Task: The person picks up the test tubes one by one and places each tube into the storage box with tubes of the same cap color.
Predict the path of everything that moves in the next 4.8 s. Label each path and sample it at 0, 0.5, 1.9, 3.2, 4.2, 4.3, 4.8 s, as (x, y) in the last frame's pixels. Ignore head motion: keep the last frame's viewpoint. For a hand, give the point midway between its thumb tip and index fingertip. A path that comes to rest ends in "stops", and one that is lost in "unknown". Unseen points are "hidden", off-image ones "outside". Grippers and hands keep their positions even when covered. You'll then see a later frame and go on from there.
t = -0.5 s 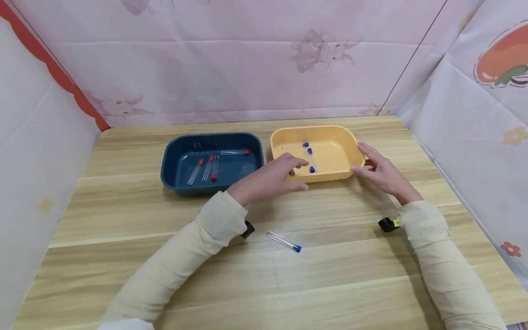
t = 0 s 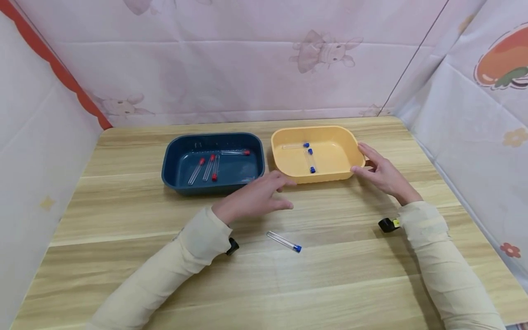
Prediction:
clear test tube with blue cap: (284, 241) (284, 241) (285, 238) (287, 217) (308, 239) (310, 242) (318, 251)
left hand: (291, 195) (283, 217) (279, 236) (280, 221) (309, 239) (312, 244) (322, 259)

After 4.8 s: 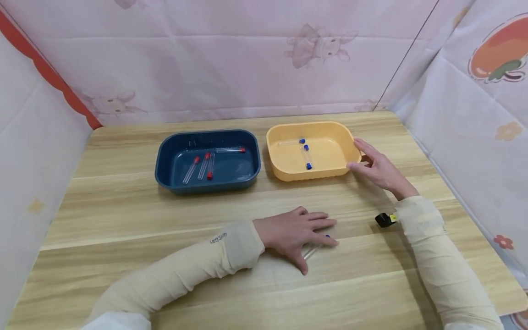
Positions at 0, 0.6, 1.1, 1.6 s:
clear test tube with blue cap: (316, 248) (307, 232) (306, 203) (308, 154)
left hand: (320, 256) (308, 236) (307, 205) (309, 157)

